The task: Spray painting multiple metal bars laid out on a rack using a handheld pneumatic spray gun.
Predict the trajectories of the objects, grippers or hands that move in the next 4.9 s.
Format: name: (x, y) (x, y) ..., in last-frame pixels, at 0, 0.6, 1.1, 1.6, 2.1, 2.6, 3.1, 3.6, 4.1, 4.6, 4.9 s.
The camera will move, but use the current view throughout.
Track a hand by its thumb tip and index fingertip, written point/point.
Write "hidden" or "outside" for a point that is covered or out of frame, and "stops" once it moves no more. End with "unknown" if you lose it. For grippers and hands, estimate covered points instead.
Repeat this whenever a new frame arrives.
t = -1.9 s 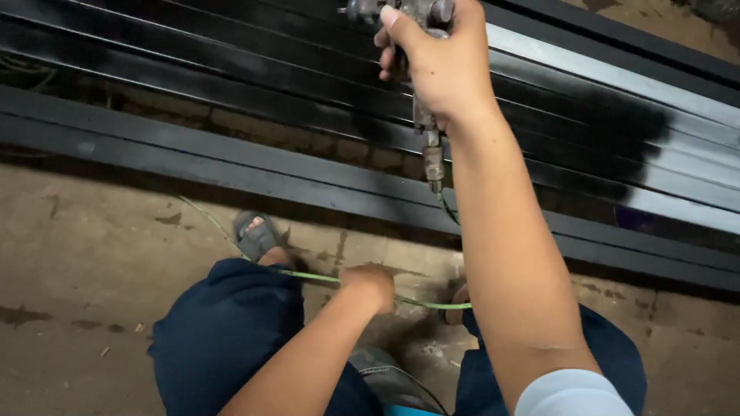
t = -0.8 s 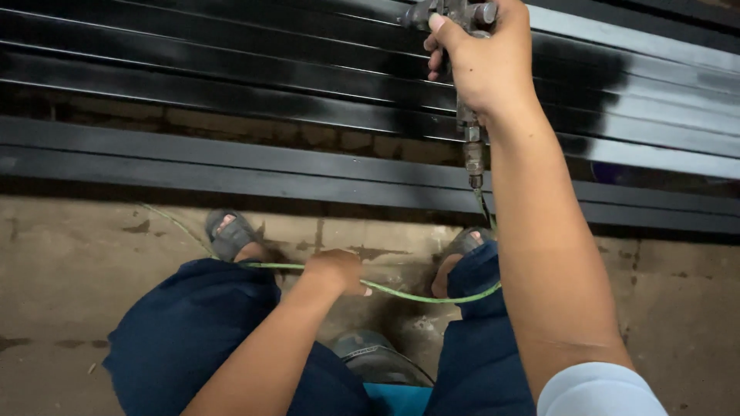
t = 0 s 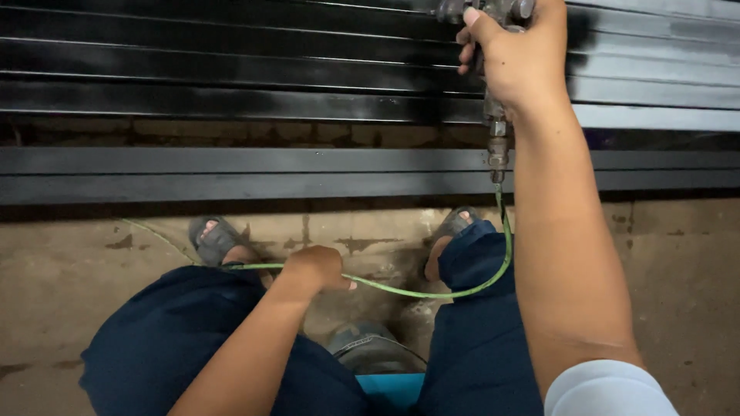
metal spray gun with paint cup: (494, 38) (547, 47) (601, 55) (662, 59) (703, 45) (692, 41) (656, 32) (619, 26) (586, 17) (545, 11) (524, 1)
green air hose: (399, 291) (408, 293) (412, 293) (423, 289) (424, 278) (421, 282) (417, 285) (413, 287) (408, 288) (407, 292) (398, 291)
left hand: (356, 287)/(326, 286) (356, 285)/(327, 286) (357, 284)/(330, 285) (359, 280)/(336, 280) (359, 280)/(338, 268) (362, 279)/(343, 271) (358, 280)/(338, 277) (357, 284)/(336, 276) (357, 285)/(336, 276) (355, 286)/(329, 285) (357, 290)/(327, 286)
right hand: (475, 13)/(489, 0) (531, 19)/(538, 24) (588, 28)/(605, 10) (649, 35)/(682, 18) (693, 20)/outside (672, 23)/outside (636, 20)/outside (596, 14)/outside (565, 5)/outside outside outside

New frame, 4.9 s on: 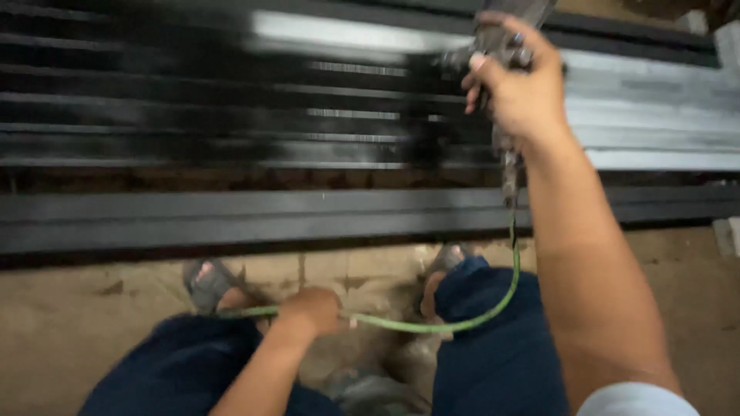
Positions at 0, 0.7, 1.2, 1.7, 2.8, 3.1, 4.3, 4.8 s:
metal spray gun with paint cup: (501, 66) (421, 52) (361, 45) (308, 43) (341, 40) (364, 45) (462, 70) (503, 78)
green air hose: (399, 326) (383, 322) (377, 323) (366, 320) (374, 319) (380, 318) (399, 322) (407, 324)
right hand: (472, 61)/(479, 21) (395, 47)/(390, 5) (335, 36)/outside (280, 36)/(286, 33) (315, 29)/(327, 14) (337, 30)/(349, 17) (443, 56)/(457, 39) (482, 64)/(488, 67)

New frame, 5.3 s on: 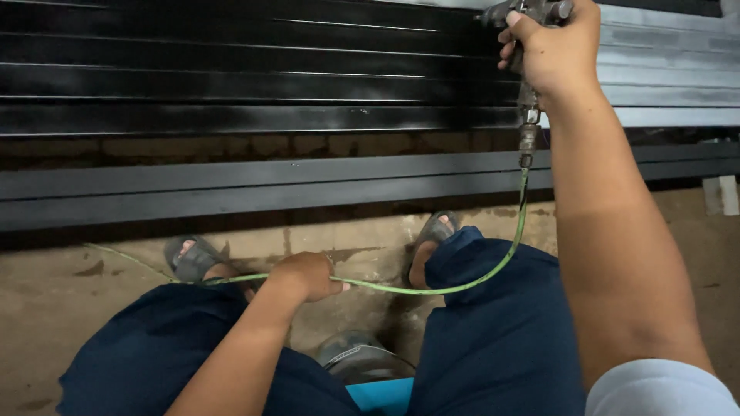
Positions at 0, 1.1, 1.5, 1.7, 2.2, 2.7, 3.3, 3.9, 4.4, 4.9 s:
metal spray gun with paint cup: (534, 31) (628, 52) (623, 51) (613, 46) (593, 38) (566, 30) (598, 41) (468, 19) outside outside
green air hose: (402, 290) (430, 281) (428, 282) (426, 282) (421, 282) (417, 282) (420, 290) (400, 288) (371, 287) (363, 284)
left hand: (349, 287)/(325, 283) (376, 277)/(354, 269) (374, 279)/(346, 279) (372, 280)/(342, 280) (370, 279)/(341, 278) (367, 278)/(343, 273) (368, 282)/(342, 272) (355, 285)/(327, 284) (325, 293)/(299, 293) (322, 291)/(299, 285)
right hand: (513, 16)/(524, 19) (625, 34)/(637, 24) (611, 27)/(630, 21) (603, 24)/(630, 13) (577, 17)/(600, 9) (546, 10)/outside (579, 30)/(601, 1) (432, 8)/outside outside outside

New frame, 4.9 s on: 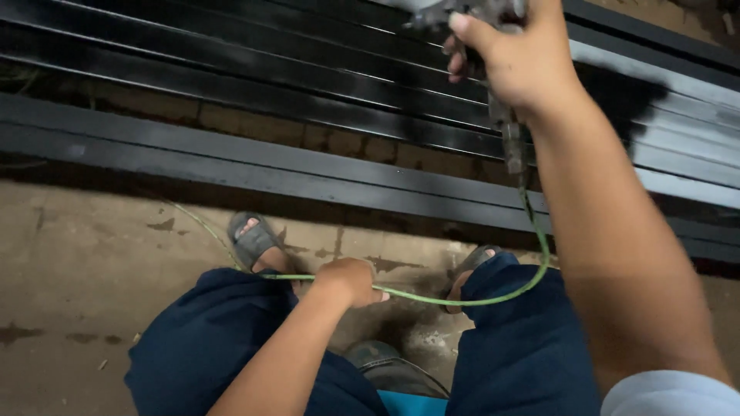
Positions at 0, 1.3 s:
metal spray gun with paint cup: (490, 32) (638, 146)
green air hose: (428, 299) (542, 327)
left hand: (390, 297)/(363, 286) (587, 258)/(573, 247)
right hand: (458, 20)/(479, 4) (623, 157)/(627, 156)

